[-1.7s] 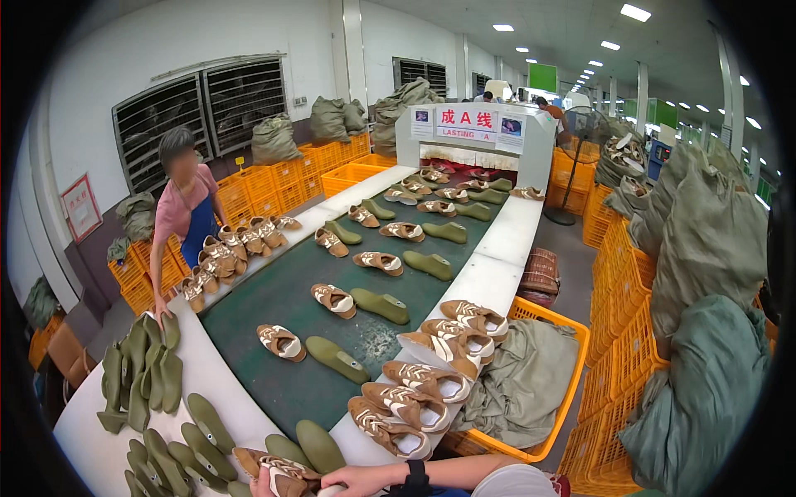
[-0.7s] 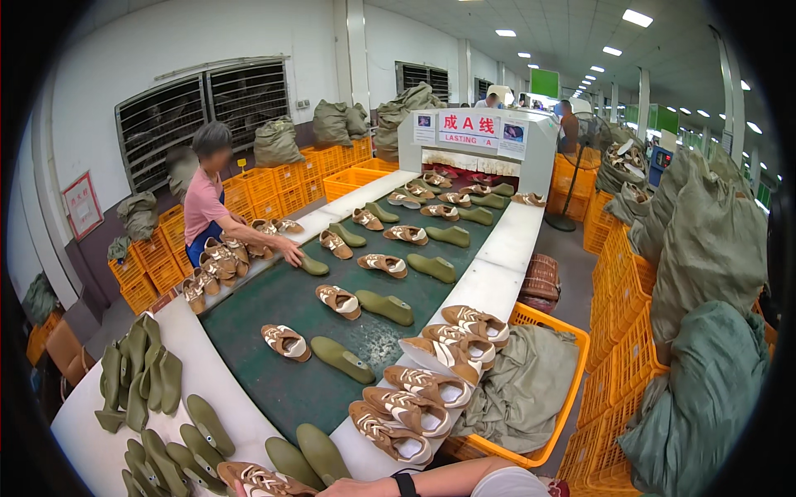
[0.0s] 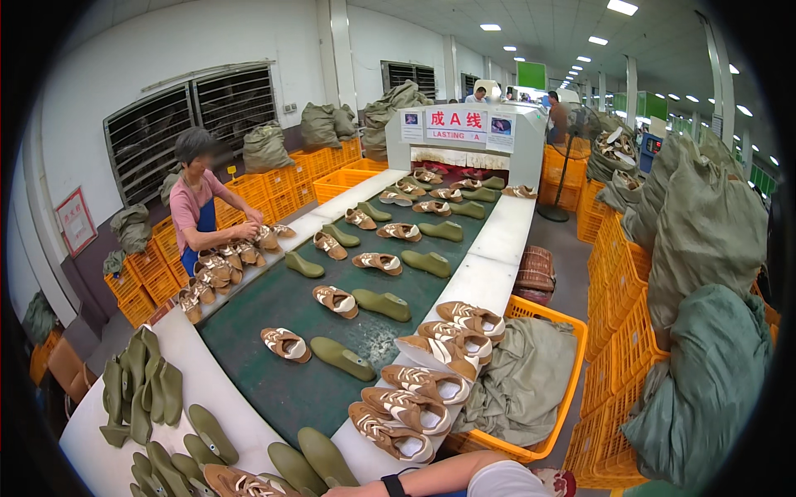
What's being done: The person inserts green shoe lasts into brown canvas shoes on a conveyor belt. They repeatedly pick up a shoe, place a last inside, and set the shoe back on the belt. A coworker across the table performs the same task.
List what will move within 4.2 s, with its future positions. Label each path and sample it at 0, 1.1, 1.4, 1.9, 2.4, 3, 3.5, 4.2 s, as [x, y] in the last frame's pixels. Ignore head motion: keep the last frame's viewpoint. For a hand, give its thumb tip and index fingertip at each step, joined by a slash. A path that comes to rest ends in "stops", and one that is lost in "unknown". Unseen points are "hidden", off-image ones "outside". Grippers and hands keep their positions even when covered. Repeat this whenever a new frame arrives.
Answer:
brown canvas shoe with white stripes: [249, 485] outside outside outside outside outside outside hidden
green shoe last: [213, 434] [213, 434] [213, 434] [210, 429] [250, 397] [277, 396] [299, 372] [299, 372]
left hand: [252, 493]/[246, 481] outside/[270, 496] outside/[282, 496] outside outside outside outside/[281, 487] unknown
right hand: outside outside [304, 464]/[285, 456] [224, 456]/[213, 444] [270, 410]/[263, 409] [301, 413]/[287, 405] outside outside/[298, 485]

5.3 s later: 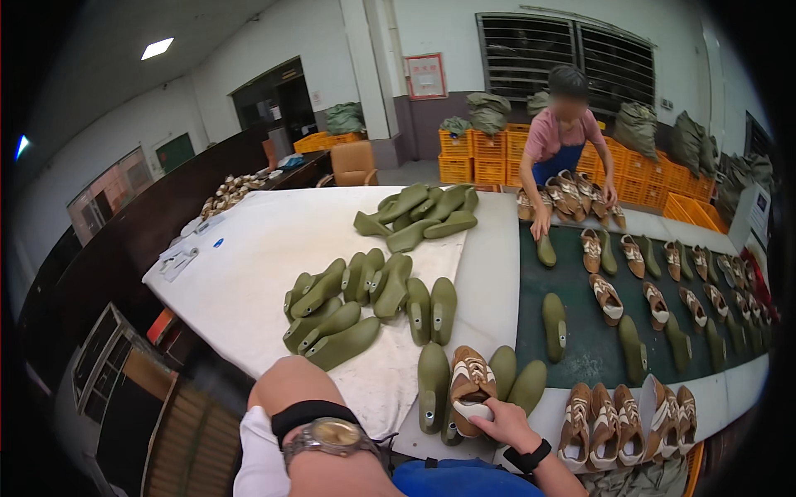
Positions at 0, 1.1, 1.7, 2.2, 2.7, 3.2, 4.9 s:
brown canvas shoe with white stripes: [473, 389] [519, 370] [533, 309] [539, 294] stops
green shoe last: [418, 311] [418, 311] [418, 311] [418, 311] [418, 311] [418, 311] [430, 295]
green shoe last: [462, 375] [462, 375] [462, 375] [462, 375] [459, 392] [472, 390] [472, 390]
left hand: outside [512, 313]/[517, 306] [455, 423]/[455, 396] [452, 425]/[452, 399] [453, 415]/[452, 396] [441, 404]/[435, 377] [453, 311]/[440, 315]
right hand: [472, 420]/[485, 409] [522, 408]/[532, 400] [533, 331]/[540, 323] [536, 321]/[538, 309] [507, 399]/[505, 380] [478, 403]/[492, 384] [522, 405]/[523, 402]

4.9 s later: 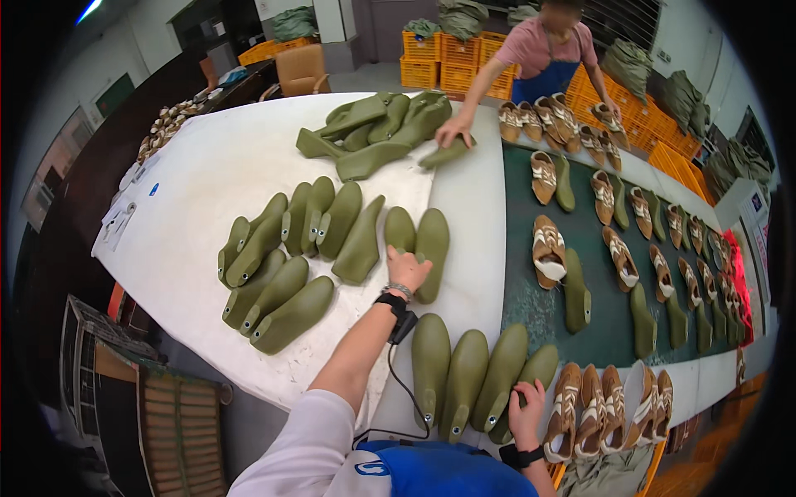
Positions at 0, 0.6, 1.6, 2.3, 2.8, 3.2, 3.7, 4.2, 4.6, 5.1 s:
green shoe last: [430, 253] [486, 258] stops
green shoe last: [399, 239] [454, 238] [453, 248] stops
green shoe last: [359, 242] [359, 242] [419, 242] stops
green shoe last: [340, 220] [340, 220] [340, 220] [339, 217] [346, 222] [380, 235] [389, 236] stops
green shoe last: [317, 214] [317, 214] [317, 214] [316, 204] [323, 210] [357, 219] [362, 230] stops
green shoe last: [296, 217] [296, 217] [296, 217] [296, 217] [296, 217] [296, 217] [304, 215] [338, 224] stops
green shoe last: [252, 287] [252, 287] [252, 287] [252, 287] [252, 287] [252, 287] [252, 287] [252, 287] [266, 279] [310, 317]
green shoe last: [274, 294] [274, 294] [274, 294] [274, 294] [274, 294] [274, 294] [274, 294] [274, 294] [274, 294] [327, 328]
green shoe last: [292, 314] [292, 314] [292, 314] [292, 314] [292, 314] [292, 314] [292, 314] [292, 314] [292, 314] [355, 338]
green shoe last: [529, 385] [531, 383] [527, 381] [527, 368] stops
left hand: [430, 263]/[413, 265] [477, 261]/[463, 246] [413, 255]/[399, 246] [336, 236]/[316, 210] [344, 241]/[313, 227] [369, 254]/[354, 235] [308, 238]/[301, 234] [291, 286]/[280, 268] [259, 296]/[248, 289] [310, 340]/[302, 337]
right hand: [515, 392]/[517, 390] [515, 395]/[517, 391] [509, 395]/[511, 392] [513, 392]/[516, 387] [513, 393]/[514, 387] [516, 391]/[516, 385] [518, 390]/[519, 385] [517, 384]/[518, 381] [520, 380]/[520, 378] [520, 376]/[521, 375]

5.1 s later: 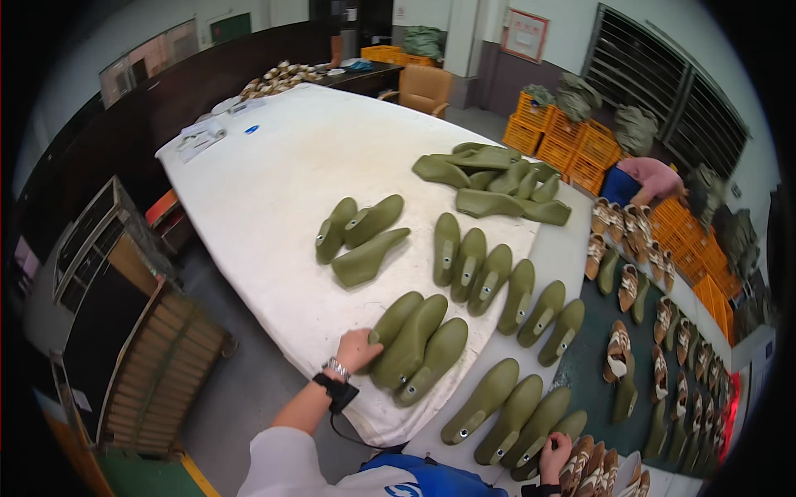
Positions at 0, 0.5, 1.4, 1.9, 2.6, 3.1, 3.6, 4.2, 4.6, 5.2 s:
green shoe last: [392, 323] [411, 356] stops
green shoe last: [409, 340] [440, 363] stops
green shoe last: [433, 360] [463, 380] stops
green shoe last: [369, 257] [369, 257] [374, 261] [388, 334] stops
green shoe last: [373, 220] [373, 220] [373, 220] [373, 220] [417, 246] stops
green shoe last: [335, 229] [335, 229] [335, 229] [335, 229] [335, 229] [347, 247] [365, 314] hidden hidden [367, 327]
green shoe last: [560, 436] [560, 436] [560, 436] [560, 436] [560, 436] [560, 436] [558, 439] [555, 436] [553, 452] [586, 453]
left hand: [381, 346]/[371, 339] [378, 365]/[385, 346] [374, 296]/[359, 269] [367, 289]/[360, 272] [402, 252]/[393, 241] [335, 261]/[323, 252] [348, 337]/[339, 314] [514, 451]/[536, 438] [523, 445]/[535, 432] unknown
right hand: [548, 442]/[550, 441] [546, 440]/[548, 438] [549, 446]/[550, 444] [550, 449]/[552, 446] [549, 449]/[551, 447] [547, 444]/[548, 441] [541, 435]/[541, 435] [529, 436]/[536, 422] [513, 472]/[541, 455] [595, 454]/[585, 449]

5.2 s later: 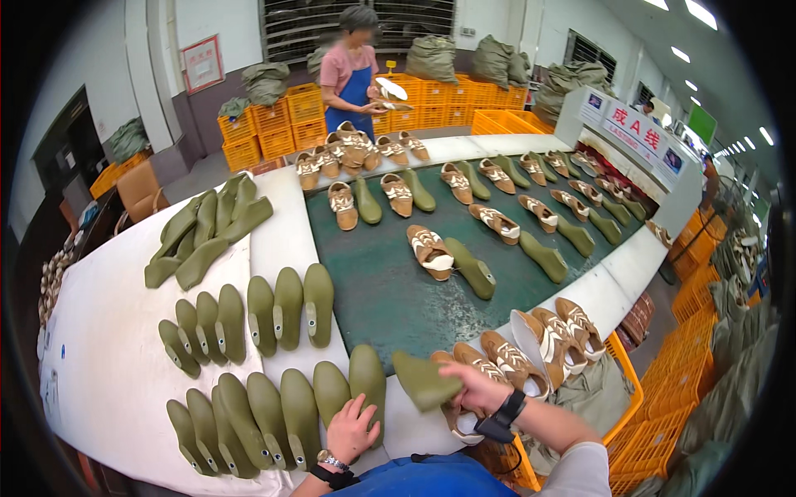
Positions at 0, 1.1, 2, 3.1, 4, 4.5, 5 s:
green shoe last: [425, 380] [423, 291] stops
brown canvas shoe with white stripes: [458, 404] [458, 404] [393, 345] [389, 255] stops
right hand: [441, 370]/[432, 370] [458, 350]/[456, 345] [417, 364]/[415, 350] [346, 407]/[330, 395] [348, 408]/[349, 405] [345, 411]/[345, 406] [322, 307]/[334, 287]

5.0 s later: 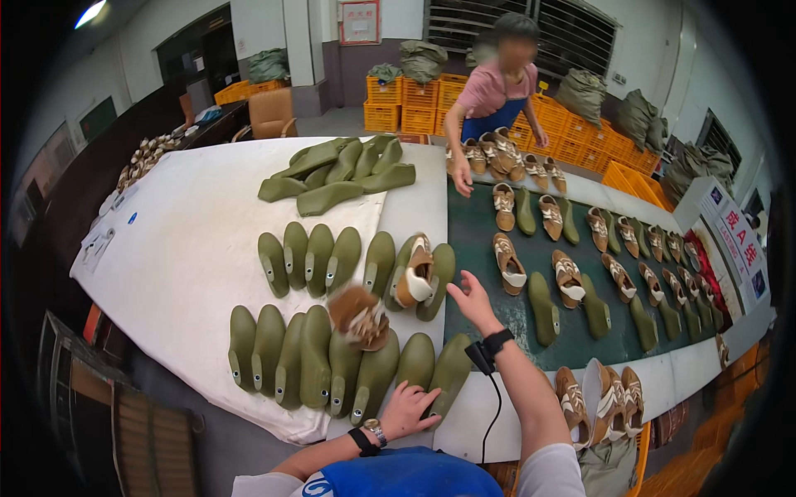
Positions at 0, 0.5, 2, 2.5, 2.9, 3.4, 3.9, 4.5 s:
brown canvas shoe with white stripes: [415, 271] [406, 287] [517, 411] stops
brown canvas shoe with white stripes: [358, 317] [291, 350] [466, 399] [475, 407] stops
left hand: [437, 416]/[438, 392] [330, 353]/[317, 326] [436, 441]/[452, 435] [414, 418]/[428, 397] [425, 427]/[451, 395] [439, 411]/[462, 376] [437, 432]/[467, 404] [443, 416]/[476, 391]
right hand: [448, 285]/[462, 273] [403, 310]/[410, 301] [506, 448]/[515, 437] [454, 452]/[456, 436] [427, 452]/[423, 424] [411, 428]/[394, 401] [394, 439]/[377, 412] [367, 423]/[358, 398]

